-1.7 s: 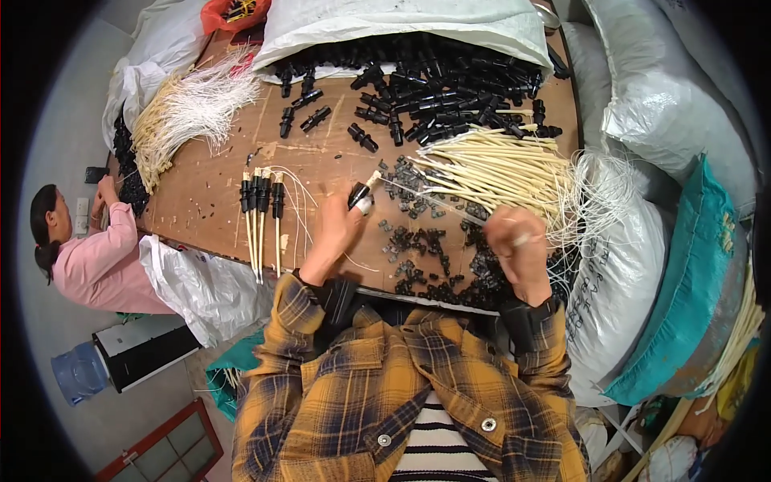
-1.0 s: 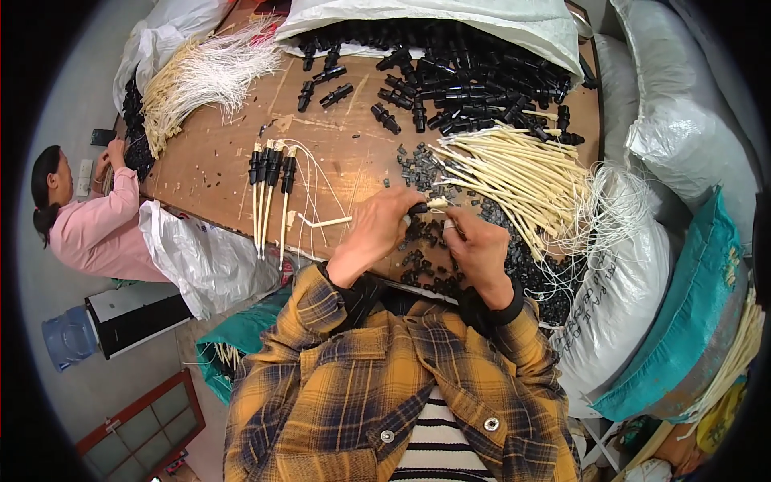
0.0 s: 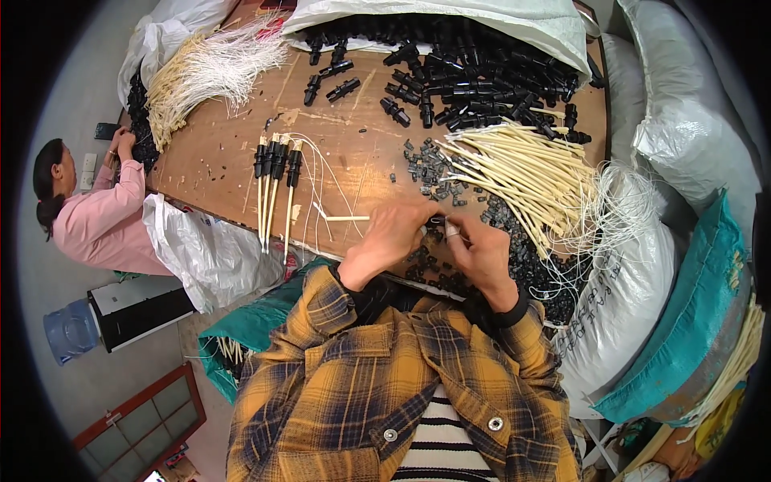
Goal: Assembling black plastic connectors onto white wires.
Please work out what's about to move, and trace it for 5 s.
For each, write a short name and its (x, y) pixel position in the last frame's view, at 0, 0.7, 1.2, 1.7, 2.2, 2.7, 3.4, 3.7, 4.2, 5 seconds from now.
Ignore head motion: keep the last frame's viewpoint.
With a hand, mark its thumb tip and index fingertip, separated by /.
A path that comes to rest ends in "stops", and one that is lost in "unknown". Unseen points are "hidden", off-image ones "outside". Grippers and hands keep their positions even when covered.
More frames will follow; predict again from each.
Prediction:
black plastic connector: (434, 223) (438, 233) (449, 224) (444, 204) (445, 220) (346, 185) (259, 160) stops
black plastic connector: (395, 112) (395, 112) (395, 112) (395, 112) (395, 112) (395, 112) (395, 112) (395, 112) (405, 144) (432, 203)
cream stick with white wire: (388, 219) (417, 237) (416, 224) (413, 206) (418, 213) (384, 212) (255, 182) stops
cream stick with white wire: hidden hidden hidden hidden hidden hidden hidden hidden (476, 164) (401, 205)
left hand: (413, 226)/(438, 210) (409, 204)/(415, 193) (391, 178)/(397, 164) (441, 213)/(451, 197) (441, 227)/(459, 205) (428, 219)/(442, 203) (263, 170)/(251, 150) (341, 154)/(344, 126) (401, 147)/(406, 135) (410, 207)/(435, 196)
right hand: (449, 230)/(449, 217) (449, 229)/(444, 218) (460, 219)/(458, 214) (455, 208)/(455, 201) (477, 212)/(470, 201) (449, 222)/(453, 207) (389, 248)/(385, 232) (489, 206)/(492, 197) (512, 207)/(507, 192) (475, 209)/(479, 213)

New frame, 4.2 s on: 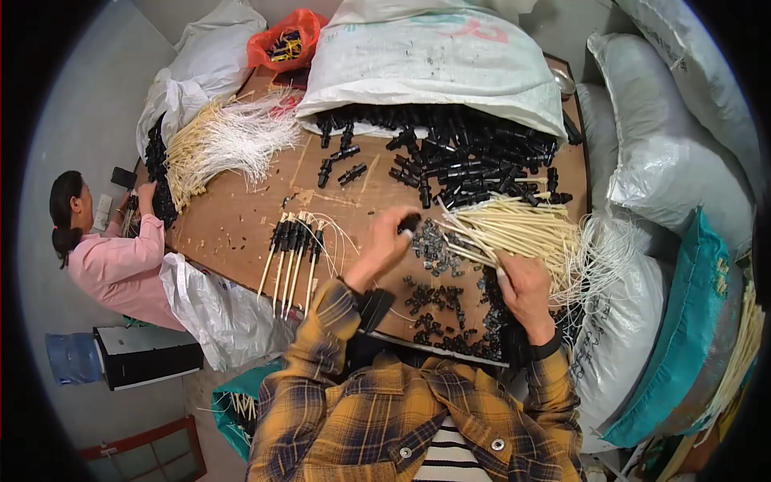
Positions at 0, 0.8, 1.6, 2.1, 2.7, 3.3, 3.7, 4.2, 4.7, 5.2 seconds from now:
black plastic connector: (408, 223) (433, 274) (421, 277) (423, 290) (449, 300) (441, 292) (436, 286) (445, 295) hidden hidden
cream stick with white wire: (470, 237) (407, 277) (394, 279) (410, 294) (423, 302) (404, 293) (419, 280) (420, 296) (386, 290) hidden
left hand: (405, 226)/(408, 214) (415, 279)/(436, 268) (409, 282)/(428, 265) (421, 297)/(441, 277) (367, 277)/(371, 264) (449, 294)/(464, 286) (435, 286)/(443, 275) (435, 297)/(449, 279) (424, 295)/(430, 285) (341, 240)/(333, 210)
right hand: (503, 271)/(498, 258) (470, 277)/(475, 279) (445, 286)/(444, 275) (441, 294)/(437, 284) (460, 293)/(459, 290) (454, 290)/(444, 283) (450, 284)/(449, 276) (467, 287)/(461, 276) (434, 296)/(439, 283) (431, 299)/(430, 274)

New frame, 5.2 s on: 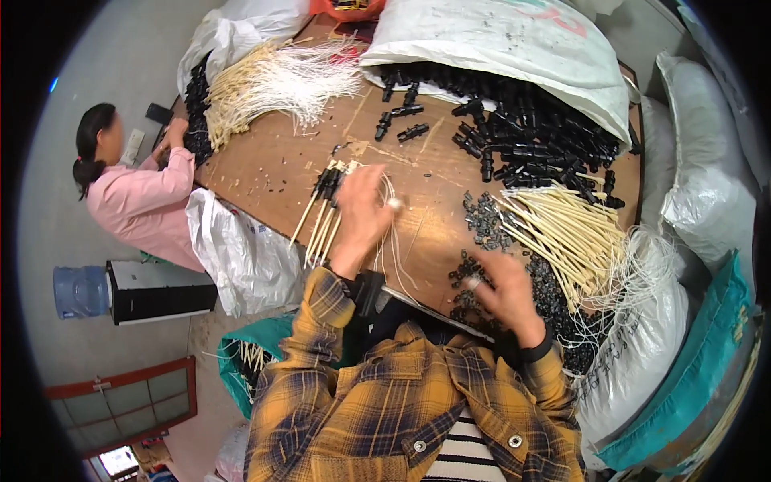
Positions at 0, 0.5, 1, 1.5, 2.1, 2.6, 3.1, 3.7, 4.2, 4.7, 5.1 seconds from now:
black plastic connector: (467, 146) (463, 162) (450, 228) (464, 254) (476, 246) (470, 257) (482, 275) (492, 279) (499, 283) (487, 285) (483, 289)
cream stick with white wire: hidden hidden (505, 240) (497, 274) (484, 237) (447, 256) (454, 269) (463, 272) (472, 281) (461, 285) (456, 289)
left hand: (387, 200)/(383, 167) (454, 166)/(460, 156) (447, 241)/(461, 223) (462, 250)/(482, 249) (480, 255)/(481, 250) (451, 260)/(470, 248) (459, 273)/(481, 260) (474, 277)/(488, 265) (442, 228)/(453, 220) (361, 219)/(367, 210) (370, 207)/(375, 194)
right hand: (472, 278)/(476, 251) (556, 267)/(561, 264) (526, 269)/(525, 255) (507, 288)/(518, 253) (480, 291)/(482, 273) (497, 279)/(498, 267) (493, 279)/(493, 271) (491, 281)/(490, 271) (510, 279)/(507, 277) (497, 278)/(493, 280) (494, 281)/(490, 284)

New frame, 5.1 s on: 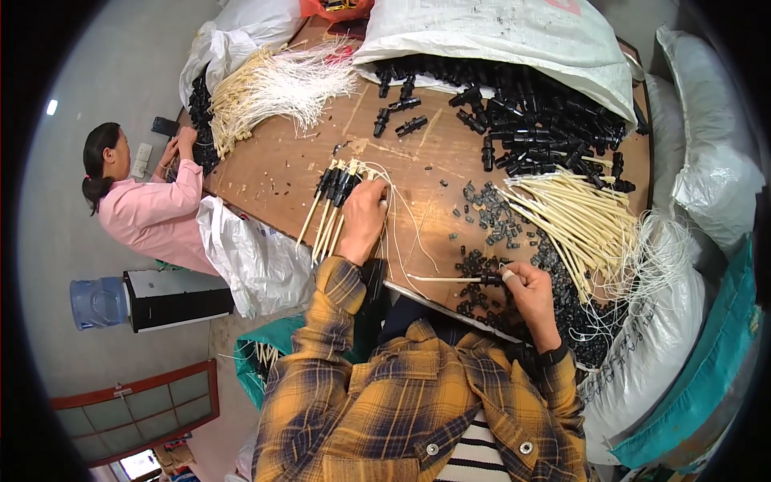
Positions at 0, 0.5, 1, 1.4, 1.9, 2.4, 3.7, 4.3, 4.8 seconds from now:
black plastic connector: (493, 280) (493, 272) (493, 264) (488, 264) (487, 262) (466, 255) hidden hidden hidden
black plastic connector: (411, 125) (411, 125) (411, 125) (411, 125) (411, 125) (411, 125) (428, 199) (450, 221) (470, 241)
cream stick with white wire: (467, 280) (473, 267) (483, 261) (464, 270) (472, 258) (442, 246) hidden hidden hidden
cream stick with white wire: hidden hidden hidden hidden hidden hidden (509, 226) (461, 257) (486, 230)
left hand: (380, 200)/(384, 187) (491, 264)/(503, 264) (487, 263)/(494, 254) (480, 252)/(486, 248) (476, 270)/(503, 251) (452, 246)/(465, 228) (424, 207)/(430, 191) (485, 257)/(503, 257) (481, 255)/(485, 246)
right hand: (505, 272)/(501, 274) (502, 265)/(498, 261) (502, 268)/(504, 261) (497, 283)/(498, 268) (507, 284)/(502, 262) (498, 256)/(502, 231) (537, 258)/(535, 243) (506, 257)/(509, 246) (488, 275)/(494, 259)

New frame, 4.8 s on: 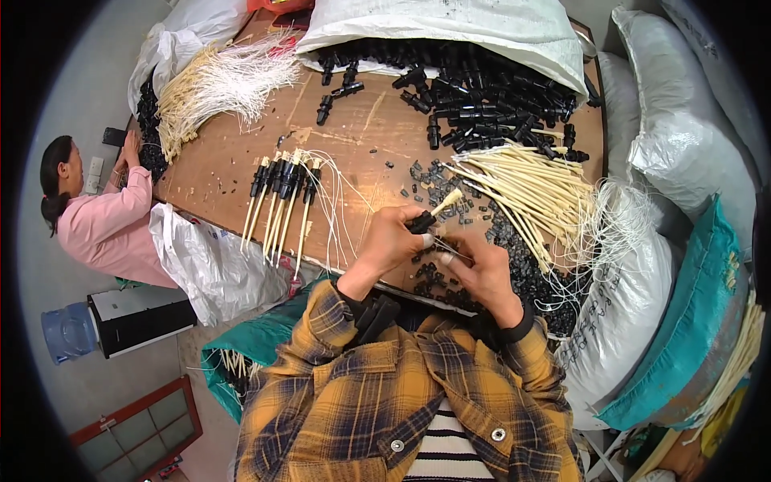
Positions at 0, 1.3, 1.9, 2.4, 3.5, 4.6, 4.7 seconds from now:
black plastic connector: (420, 223) hidden (452, 249) (447, 230) hidden hidden hidden
black plastic connector: (434, 133) (434, 133) (434, 133) (434, 133) (434, 133) (427, 148) (425, 149)
cream stick with white wire: (436, 210) (413, 248) (427, 250) (433, 230) (398, 251) hidden hidden
left hand: (434, 235)/(436, 227) (435, 254)/(443, 243) (413, 224)/(423, 204) (440, 239)/(451, 223) (433, 251)/(452, 228) (418, 150)/(430, 138) (416, 150)/(428, 139)
right hand: (443, 255)/(447, 238) (452, 250)/(451, 239) (465, 244)/(463, 242) (461, 234)/(458, 228) (456, 246)/(459, 231) (526, 227)/(531, 225) (524, 225)/(528, 221)

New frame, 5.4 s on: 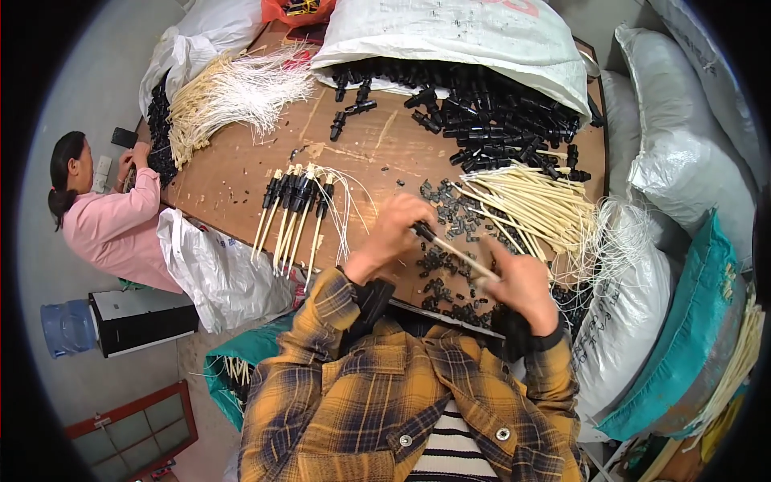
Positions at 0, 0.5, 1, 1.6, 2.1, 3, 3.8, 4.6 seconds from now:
black plastic connector: (423, 230) (412, 225) (431, 242) (437, 260) (441, 261) hidden (451, 255) (444, 258)
cream stick with white wire: (463, 257) (434, 205) (449, 233) (446, 263) (454, 262) (458, 254) (465, 257) (476, 257)
left hand: (429, 225)/(440, 225) (419, 229)/(422, 227) (419, 249)/(437, 231) (433, 270)/(456, 247) (438, 263)/(441, 261) (461, 257)/(479, 252) (443, 252)/(447, 246) (443, 270)/(457, 248)
right hand: (481, 268)/(481, 244) (486, 260)/(486, 244) (464, 258)/(463, 248) (449, 270)/(447, 257) (451, 266)/(446, 256) (468, 247)/(460, 243) (456, 260)/(457, 249) (472, 272)/(461, 255)

